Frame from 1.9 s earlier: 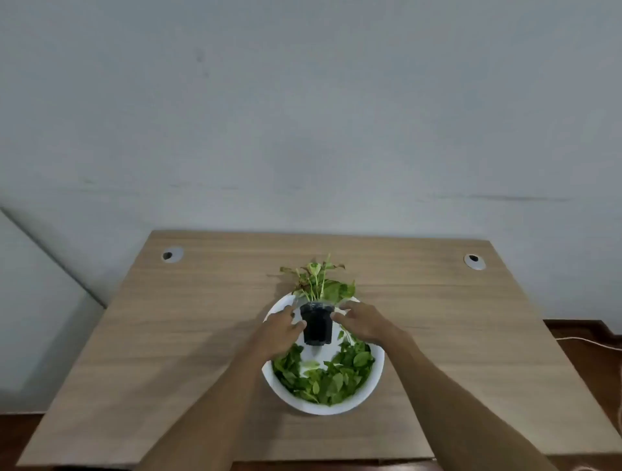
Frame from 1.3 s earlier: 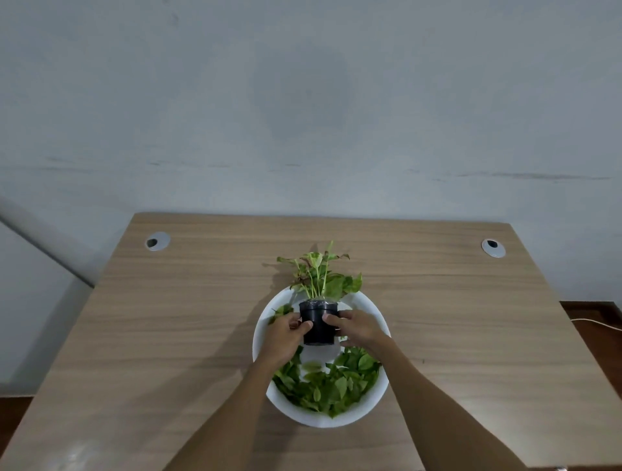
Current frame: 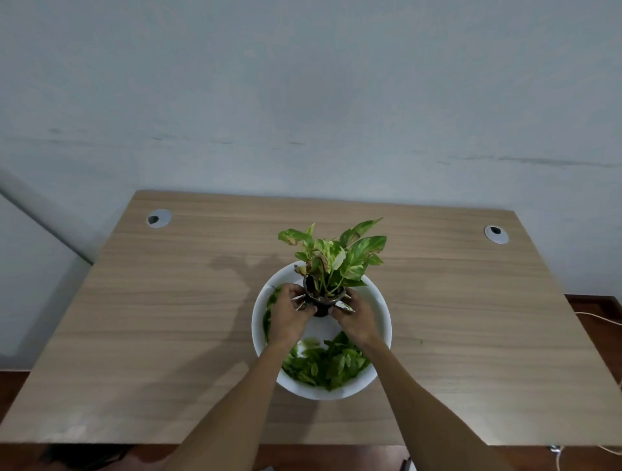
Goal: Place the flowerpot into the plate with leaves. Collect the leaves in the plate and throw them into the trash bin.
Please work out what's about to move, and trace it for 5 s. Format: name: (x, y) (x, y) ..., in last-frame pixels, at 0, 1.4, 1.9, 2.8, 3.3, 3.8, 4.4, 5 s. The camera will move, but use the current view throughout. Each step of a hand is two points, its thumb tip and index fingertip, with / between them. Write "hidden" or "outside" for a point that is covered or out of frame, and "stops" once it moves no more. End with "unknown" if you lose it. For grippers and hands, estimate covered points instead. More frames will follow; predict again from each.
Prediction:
plant in small black pot: (325, 280) (320, 295) stops
large bunch of green leaves: (325, 365) (321, 363) (321, 361) (317, 366) (317, 367) (314, 373) (315, 374) (317, 378)
left hand: (314, 308)/(306, 294) (283, 312)/(294, 290) (291, 342)/(293, 323) (288, 354)/(284, 350) (283, 349)/(276, 347) (289, 355)/(289, 332) (292, 361)/(290, 337) (308, 402)/(304, 351)
right hand: (334, 311)/(336, 289) (352, 313)/(347, 304) (357, 344)/(350, 329) (345, 340)/(349, 317) (333, 332)/(338, 313) (335, 344)/(336, 330) (335, 357)/(337, 332) (318, 400)/(327, 357)

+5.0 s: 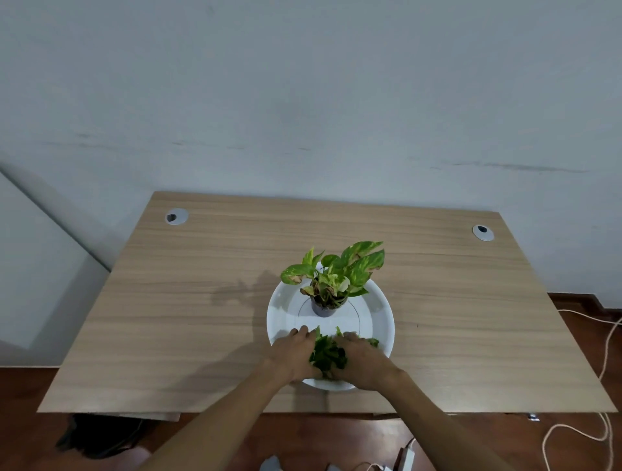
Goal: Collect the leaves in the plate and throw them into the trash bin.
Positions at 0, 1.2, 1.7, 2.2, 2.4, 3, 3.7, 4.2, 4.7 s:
large bunch of green leaves: (328, 353) (336, 370) (335, 369) (341, 346) (343, 335) (347, 335) (332, 337) (326, 334) (271, 339)
left hand: (320, 373)/(315, 331) (312, 371)/(320, 359) (311, 369)/(320, 361) (317, 350)/(325, 339) (318, 338)/(330, 332) (323, 341)/(329, 329) (301, 337)/(307, 329) (296, 337)/(302, 326) (234, 348)/(240, 347)
right hand: (329, 371)/(335, 337) (355, 375)/(341, 354) (353, 369)/(340, 360) (360, 347)/(354, 345) (362, 335)/(352, 331) (370, 335)/(365, 337) (356, 340)/(356, 345) (350, 337)/(352, 340) (296, 342)/(300, 350)

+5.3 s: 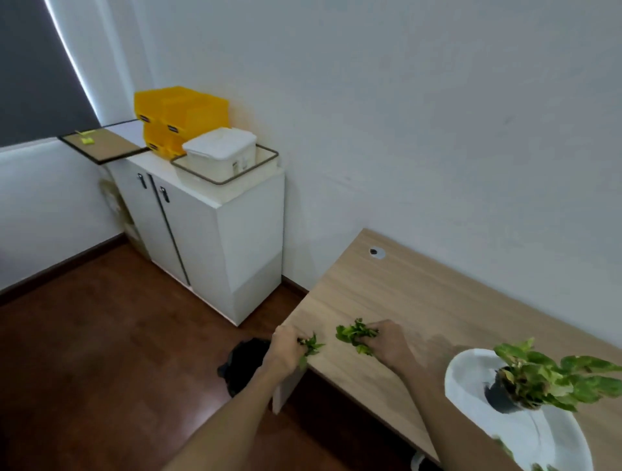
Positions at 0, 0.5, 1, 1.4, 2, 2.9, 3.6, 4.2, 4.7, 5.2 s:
large bunch of green leaves: (337, 339) (263, 322) (249, 340) (251, 371) (258, 389) (253, 387) stops
left hand: (302, 347)/(308, 343) (221, 330)/(222, 333) (225, 328)/(228, 326) (226, 355)/(228, 353) (243, 358)/(238, 359) (233, 349)/(231, 346) (224, 298)/(232, 300) (226, 299)/(231, 302) (219, 332)/(219, 331) (226, 361)/(224, 356)
right hand: (359, 341)/(362, 346) (273, 309)/(280, 310) (248, 315)/(247, 316) (249, 342)/(247, 344) (255, 361)/(260, 361) (244, 352)/(255, 346) (236, 291)/(237, 289) (225, 288)/(224, 289) (241, 326)/(238, 329) (250, 360)/(259, 355)

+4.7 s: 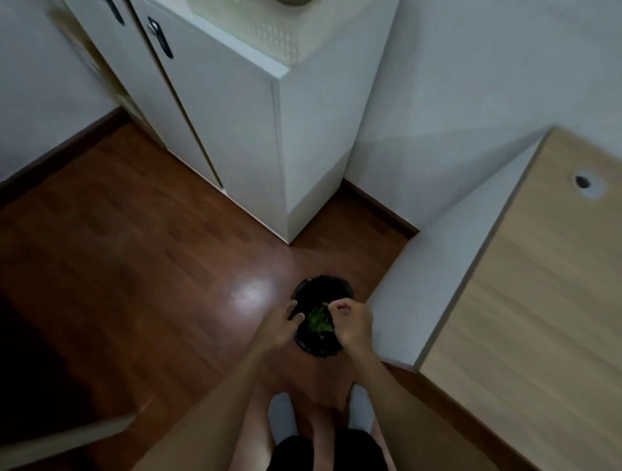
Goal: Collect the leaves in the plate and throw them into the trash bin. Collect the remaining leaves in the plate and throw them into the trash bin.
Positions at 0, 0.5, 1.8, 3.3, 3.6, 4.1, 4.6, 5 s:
left hand: (301, 314)/(297, 303) (301, 327)/(295, 314) (329, 239)/(318, 213) outside outside outside outside outside
right hand: (333, 304)/(327, 308) (331, 324)/(340, 313) (385, 239)/(404, 206) outside outside outside outside outside

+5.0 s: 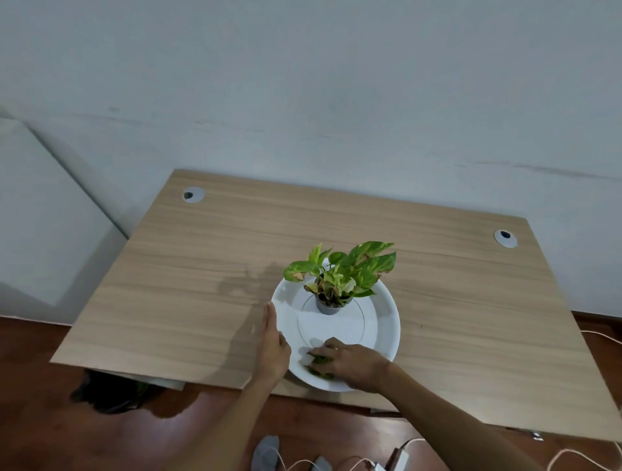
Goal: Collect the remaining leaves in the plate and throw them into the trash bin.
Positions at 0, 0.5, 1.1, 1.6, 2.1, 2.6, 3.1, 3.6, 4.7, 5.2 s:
small bunch of green leaves: (320, 366) (326, 369) (304, 309) (283, 333) (284, 330) (280, 331) (281, 331) (279, 330) (261, 329) (268, 327)
left hand: (279, 337)/(268, 302) (280, 330)/(270, 303) (285, 306)/(307, 297) (283, 319)/(297, 305) (285, 314)/(299, 305) (279, 315)/(290, 306) (279, 315)/(291, 305) (277, 316)/(290, 305) (268, 314)/(276, 302) (263, 312)/(276, 300)
right hand: (343, 368)/(312, 362) (336, 364)/(324, 363) (305, 310)/(301, 309) (296, 335)/(277, 320) (323, 330)/(307, 324) (350, 387)/(314, 364) (359, 376)/(336, 373) (346, 365)/(337, 368) (273, 321)/(271, 315) (309, 330)/(301, 322)

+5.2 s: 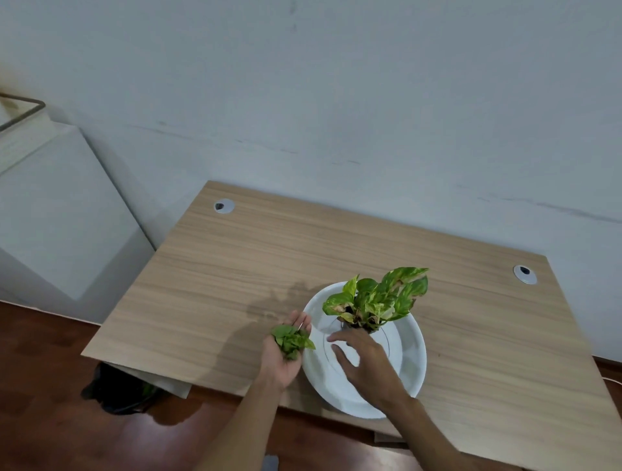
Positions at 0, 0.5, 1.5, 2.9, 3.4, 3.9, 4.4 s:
small bunch of green leaves: (292, 341) (304, 342) (302, 349) (43, 355) (48, 363) (98, 377) (108, 368)
left hand: (288, 326)/(301, 315) (299, 325)/(317, 318) (302, 340)/(315, 327) (35, 342)/(50, 324) (36, 357)/(48, 339) (85, 376)/(101, 365) (94, 365)/(108, 364)
right hand: (335, 348)/(328, 340) (386, 394)/(380, 391) (312, 342)/(303, 333) (111, 317)/(113, 300) (100, 306)/(118, 312) (109, 309)/(125, 312) (108, 311)/(124, 315)

